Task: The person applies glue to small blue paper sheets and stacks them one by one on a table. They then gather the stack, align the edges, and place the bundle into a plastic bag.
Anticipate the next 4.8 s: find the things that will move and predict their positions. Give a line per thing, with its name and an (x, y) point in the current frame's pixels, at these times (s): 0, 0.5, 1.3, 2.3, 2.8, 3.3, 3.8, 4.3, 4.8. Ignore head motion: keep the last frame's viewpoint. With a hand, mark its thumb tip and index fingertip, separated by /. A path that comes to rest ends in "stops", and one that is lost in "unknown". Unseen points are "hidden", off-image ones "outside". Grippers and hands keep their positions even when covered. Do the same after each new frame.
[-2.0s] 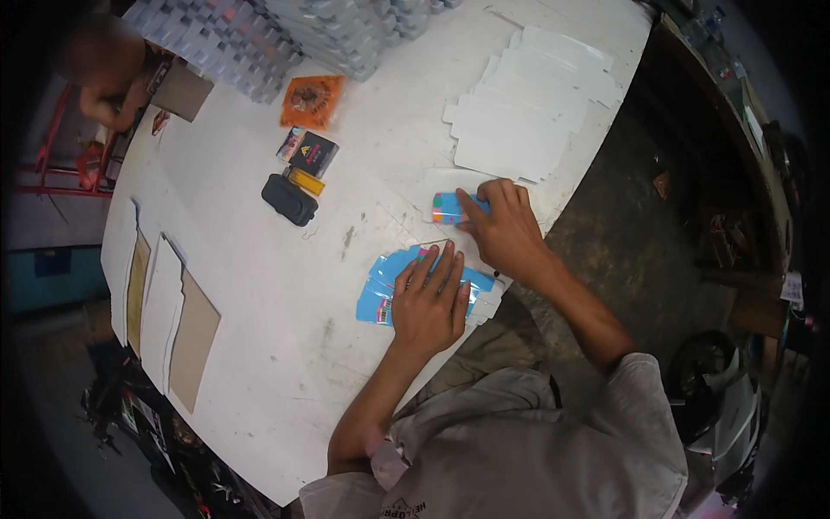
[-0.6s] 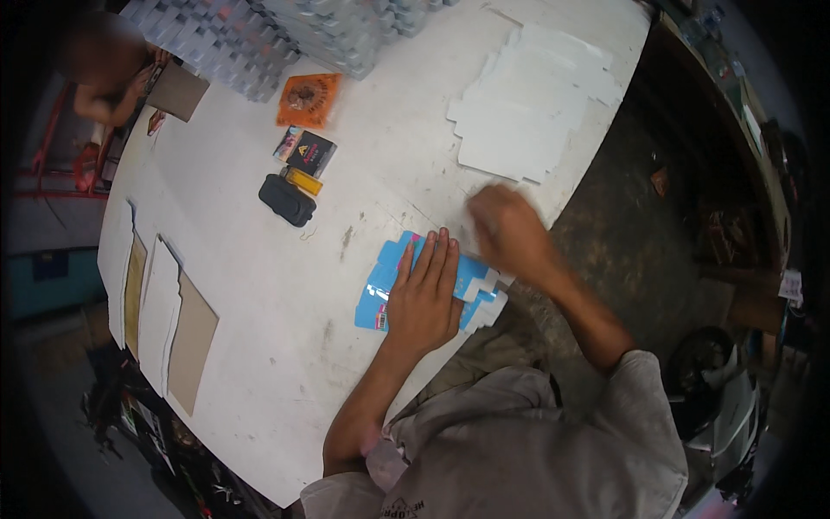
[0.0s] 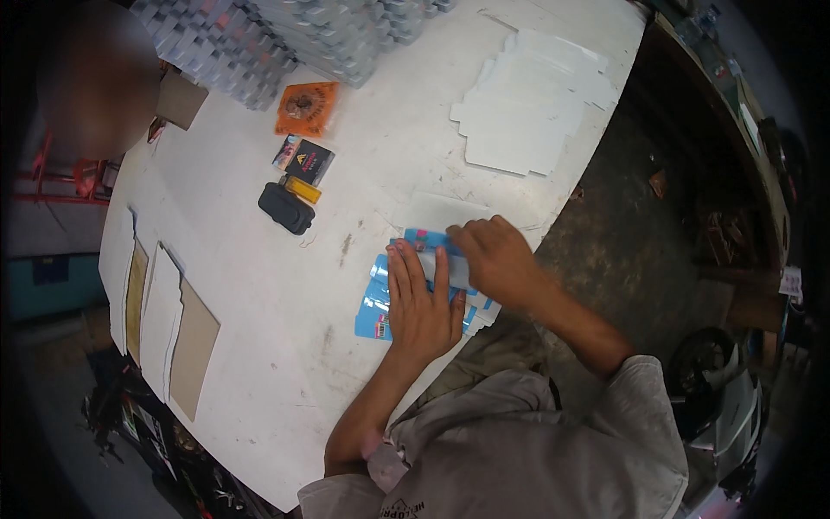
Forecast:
blue and white carton sheet: (434, 249) (431, 278) (425, 295) hidden hidden hidden hidden hidden hidden
blue and white carton sheet: (447, 214) (447, 214) (455, 235) (436, 227) (423, 256) (427, 285) hidden hidden hidden
blue and white carton sheet: hidden hidden hidden (510, 135) (510, 135) (508, 133) (435, 246) (437, 285) hidden
blue and white carton sheet: hidden hidden hidden hidden hidden hidden (512, 140) (508, 140) (421, 283)
left hand: (459, 288)/(434, 246) (455, 297)/(443, 247) (449, 305)/(439, 264) (445, 303)/(435, 259) (449, 311)/(426, 266) (469, 314)/(439, 260) (449, 303)/(435, 261) (452, 312)/(443, 266) (443, 306)/(434, 260)
right hand: (467, 246)/(457, 225) (461, 265)/(459, 254) (476, 250)/(461, 221) (445, 258)/(448, 216) (459, 249)/(456, 242) (506, 183)/(492, 159) (462, 254)/(458, 239) (510, 177)/(509, 150) (451, 279)/(450, 269)

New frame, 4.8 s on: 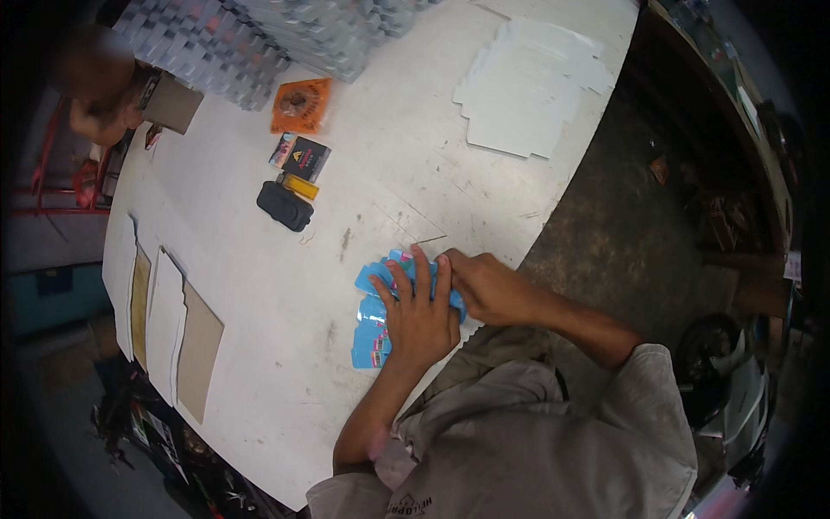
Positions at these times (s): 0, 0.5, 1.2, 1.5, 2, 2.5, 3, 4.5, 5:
blue and white carton sheet: (508, 121) (466, 194) (436, 274) hidden hidden hidden hidden hidden hidden
blue and white carton sheet: hidden (507, 120) (476, 176) (433, 232) (438, 272) hidden hidden hidden hidden
blue and white carton sheet: hidden hidden hidden (507, 116) (472, 179) (441, 266) (436, 272) hidden hidden
blue and white carton sheet: hidden hidden hidden hidden hidden (506, 114) (486, 218) hidden hidden
blue and white carton sheet: hidden hidden hidden hidden hidden hidden (507, 109) (472, 180) (437, 264)
left hand: (445, 299)/(434, 252) (466, 292)/(451, 251) (472, 294)/(448, 247) (455, 288)/(441, 246) (469, 292)/(452, 254) (463, 290)/(445, 241) (472, 282)/(450, 250) (468, 286)/(453, 249) (484, 300)/(452, 241)
right hand: (452, 271)/(451, 261) (486, 200)/(471, 175) (499, 184)/(481, 161) (465, 246)/(456, 216) (498, 179)/(480, 156) (475, 233)/(471, 225) (489, 210)/(487, 177) (486, 185)/(474, 158) (510, 148)/(504, 124)

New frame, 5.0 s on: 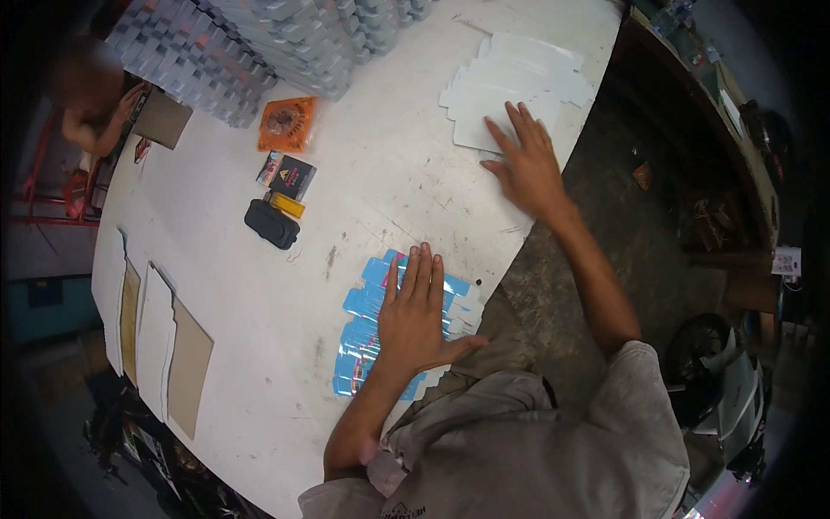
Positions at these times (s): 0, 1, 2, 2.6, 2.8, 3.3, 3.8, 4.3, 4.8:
blue and white carton sheet: (495, 119) (468, 178) (427, 285) hidden hidden hidden hidden hidden hidden
blue and white carton sheet: hidden (503, 111) (457, 173) (448, 224) (443, 221) (437, 285) (431, 284) (421, 284) (432, 279)
left hand: (468, 313)/(436, 257) (455, 299)/(442, 265) (450, 296)/(440, 263) (451, 296)/(443, 268) (449, 293)/(438, 260) (473, 308)/(443, 253) (466, 292)/(449, 255) (455, 299)/(438, 260) (465, 298)/(448, 252)
right hand: (492, 164)/(486, 141) (488, 182)/(476, 160) (462, 212)/(453, 191) (455, 241)/(456, 208) (451, 244)/(450, 200) (472, 268)/(468, 255) (432, 411)/(418, 395) (435, 411)/(420, 390) (505, 150)/(505, 127)

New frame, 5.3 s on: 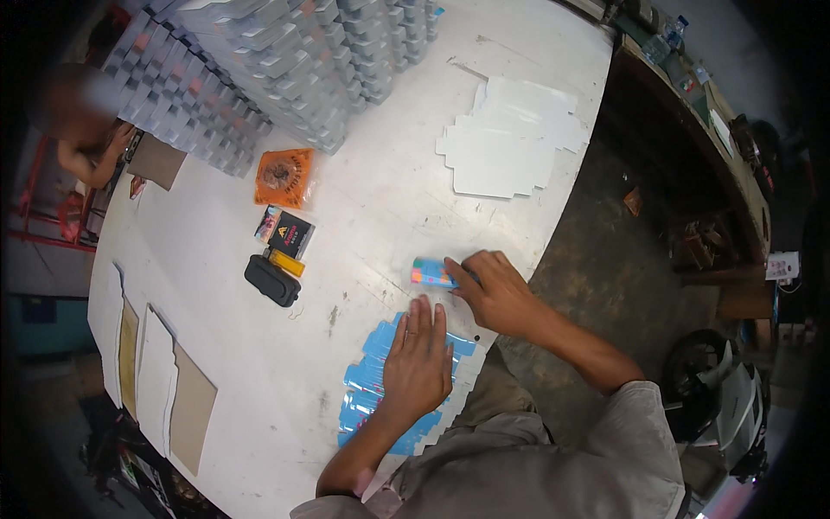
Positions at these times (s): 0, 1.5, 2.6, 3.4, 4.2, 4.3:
blue and white carton sheet: (493, 163) (474, 247) (428, 329) hidden hidden hidden
blue and white carton sheet: hidden (499, 164) (462, 245) (429, 312) hidden hidden
blue and white carton sheet: hidden hidden hidden (497, 184) (422, 320) (423, 325)
right hand: (460, 293)/(449, 272) (484, 236)/(466, 219) (482, 244)/(466, 228) (456, 315)/(447, 300) stops

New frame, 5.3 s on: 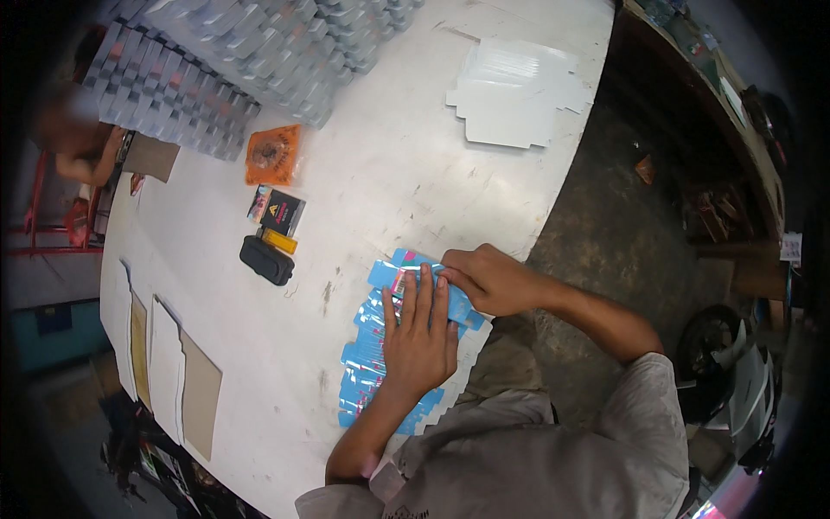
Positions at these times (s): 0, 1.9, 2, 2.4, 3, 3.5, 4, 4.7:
blue and white carton sheet: (506, 114) (445, 253) (444, 255) (415, 314) (420, 316) (420, 318) hidden hidden
blue and white carton sheet: hidden hidden hidden (471, 165) (471, 165) (471, 165) (469, 198) (437, 267)
left hand: (452, 325)/(441, 277) (446, 342)/(433, 303) (444, 342)/(430, 302) (436, 357)/(434, 300) (444, 345)/(431, 298) (463, 347)/(428, 298) (457, 344)/(425, 299) (444, 336)/(425, 296)
right hand: (449, 275)/(458, 277) (465, 263)/(447, 242) (463, 265)/(445, 246) (440, 303)/(428, 296) (458, 320)/(453, 309) (465, 317)/(453, 294) (470, 242)/(462, 229) (450, 286)/(437, 258)

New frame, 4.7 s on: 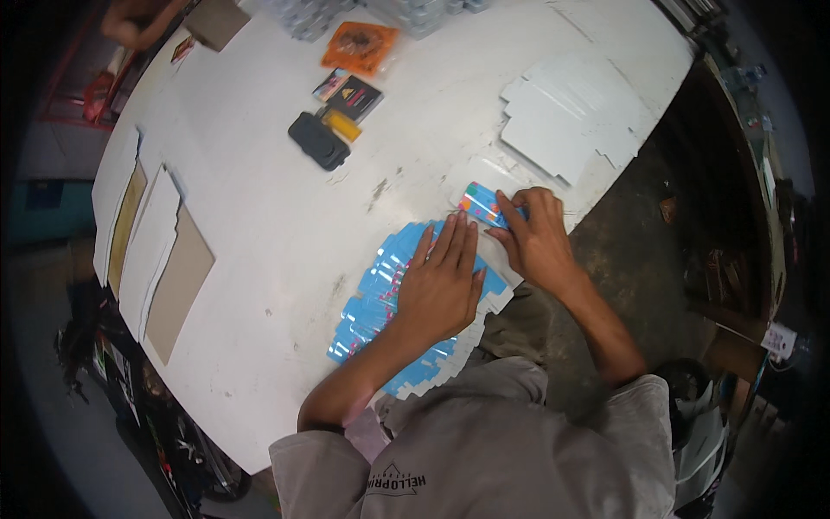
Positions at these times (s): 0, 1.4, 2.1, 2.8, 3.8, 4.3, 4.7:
blue and white carton sheet: (545, 136) (471, 244) (468, 254) (464, 254) hidden hidden hidden
blue and white carton sheet: hidden (564, 123) (535, 202) (535, 201) (464, 255) hidden hidden
blue and white carton sheet: hidden hidden hidden hidden (560, 122) (502, 194) (462, 247)
left hand: (481, 273)/(474, 227) (465, 284)/(479, 228) (493, 289)/(473, 228) (485, 286)/(465, 225) (463, 283)/(473, 231) (487, 277)/(476, 232) (462, 281)/(473, 226)
right hand: (499, 226)/(500, 192) (493, 248)/(488, 227) (508, 250)/(532, 212) (478, 258)/(461, 235) (481, 255)/(482, 252) (515, 205)/(511, 179) (485, 253)/(482, 245)

